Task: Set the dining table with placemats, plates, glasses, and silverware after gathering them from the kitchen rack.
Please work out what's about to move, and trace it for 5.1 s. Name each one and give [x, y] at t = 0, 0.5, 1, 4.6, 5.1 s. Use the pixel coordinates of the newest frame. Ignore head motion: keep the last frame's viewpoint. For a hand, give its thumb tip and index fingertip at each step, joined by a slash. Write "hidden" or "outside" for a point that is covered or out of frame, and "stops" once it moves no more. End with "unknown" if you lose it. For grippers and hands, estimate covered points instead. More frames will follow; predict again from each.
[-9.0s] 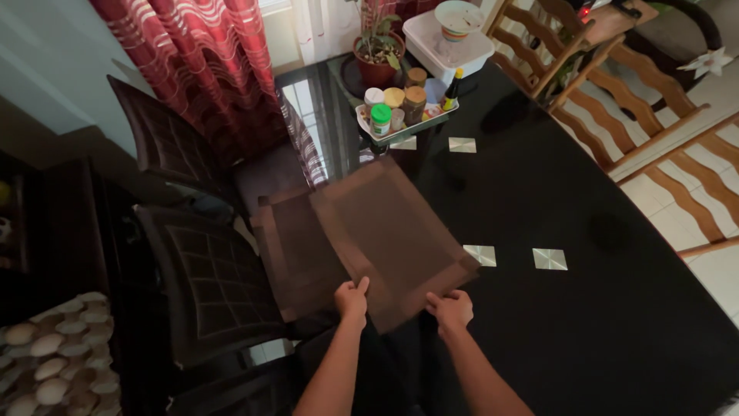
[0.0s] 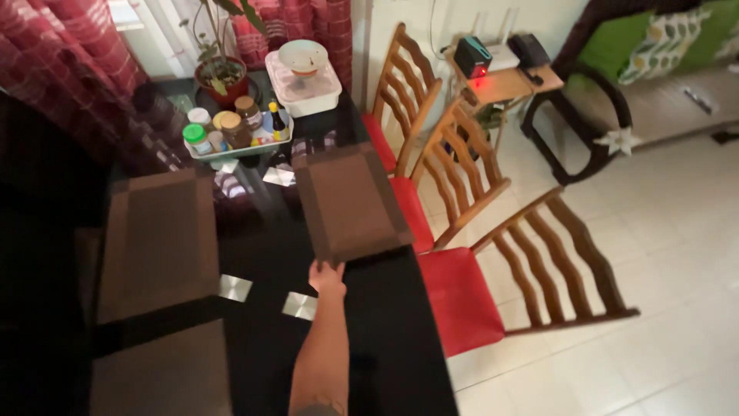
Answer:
brown bordered placemat: [350, 201] [338, 186] [343, 196] hidden hidden
left hand: [326, 262]/[318, 256] [304, 241]/[303, 243] [355, 347]/[367, 352] unknown

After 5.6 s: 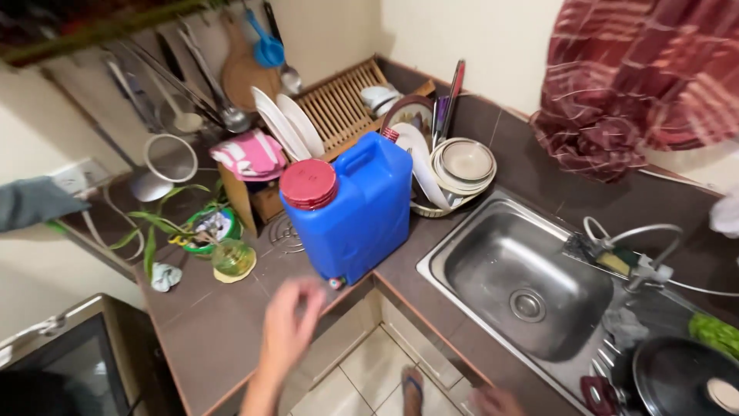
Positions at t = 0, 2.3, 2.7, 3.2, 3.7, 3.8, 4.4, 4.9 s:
blue water jug with red cap: [350, 208] [219, 222] [235, 192] stops
plain white plate: [413, 156] [413, 156] [413, 156] [403, 154] [395, 145] [392, 140] [351, 157] [363, 266]
dark smoked glass dish: hidden [408, 164] [408, 164] [409, 169] [404, 175] [403, 173] [404, 187] [395, 171]
left hand: [321, 299]/[316, 292] [251, 247]/[249, 237] [374, 143]/[367, 135] [390, 149]/[379, 143] [381, 135]/[375, 128] [379, 132]/[373, 124] [330, 149]/[316, 141] [339, 262]/[327, 259]
right hand: [466, 377]/[467, 378] [362, 271]/[359, 270] [443, 212]/[430, 225] [448, 198]/[433, 211] [441, 200]/[431, 207] [441, 200]/[431, 207] [453, 204]/[430, 214] [392, 244]/[394, 242]

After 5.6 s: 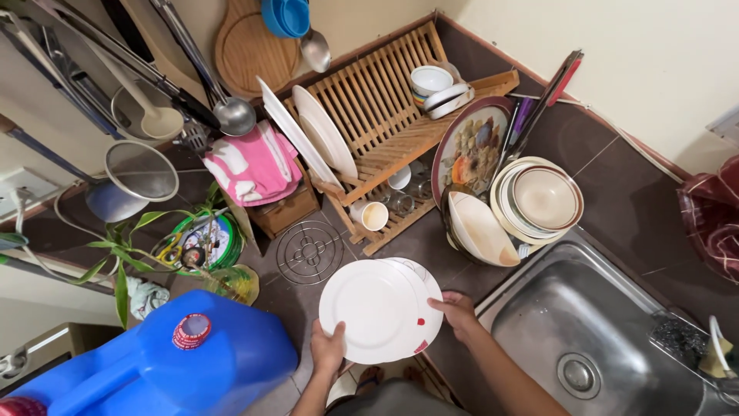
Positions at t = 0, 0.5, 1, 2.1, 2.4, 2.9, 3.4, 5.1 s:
plain white plate: [372, 311] [392, 307] [397, 303] [397, 303] hidden hidden hidden hidden
white plate with red and grey flowers: [324, 132] [324, 132] [318, 117] [391, 322] [395, 308] stops
cream squarish serving dish: [482, 229] [482, 229] [482, 229] [482, 229] [482, 229] [479, 228] [475, 243] hidden
dark smoked glass dish: [451, 228] [451, 228] [451, 228] [451, 228] [451, 228] [448, 202] [444, 204] [322, 149]
left hand: [342, 324]/[332, 319] [357, 316]/[336, 298] [357, 132]/[338, 106] [350, 322]/[347, 320] [360, 308]/[349, 299] [461, 205]/[441, 213] [435, 206]/[426, 194] [318, 104]/[306, 91]
right hand: [429, 299]/[431, 297] [436, 291]/[438, 291] [442, 302]/[440, 296] [437, 304]/[434, 300] [442, 298]/[447, 292] [507, 253]/[489, 257] [499, 269]/[487, 266] unknown

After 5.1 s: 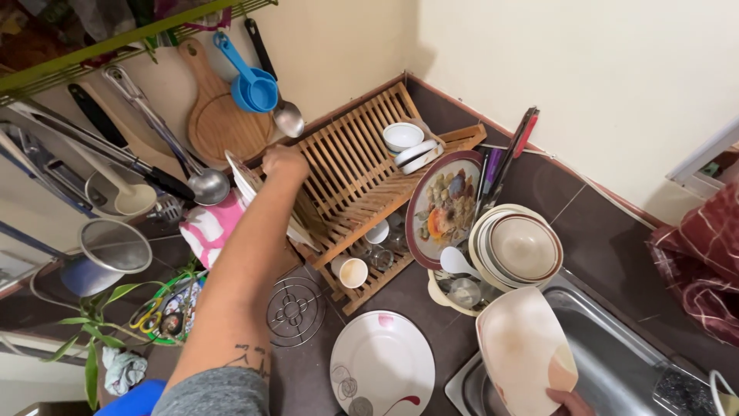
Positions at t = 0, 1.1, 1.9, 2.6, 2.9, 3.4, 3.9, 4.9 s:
cream squarish serving dish: hidden [403, 91] [431, 138] [413, 143] stops
small clear plastic cup: [464, 292] [464, 292] [464, 292] [464, 292] [475, 297] [445, 272] [408, 311] [405, 320]
left hand: [298, 168]/[286, 156] [379, 110]/[370, 87] [422, 145]/[430, 114] [457, 282]/[459, 283] [472, 289]/[465, 283] [436, 265]/[433, 260] [398, 308]/[395, 303] [393, 315]/[390, 310]

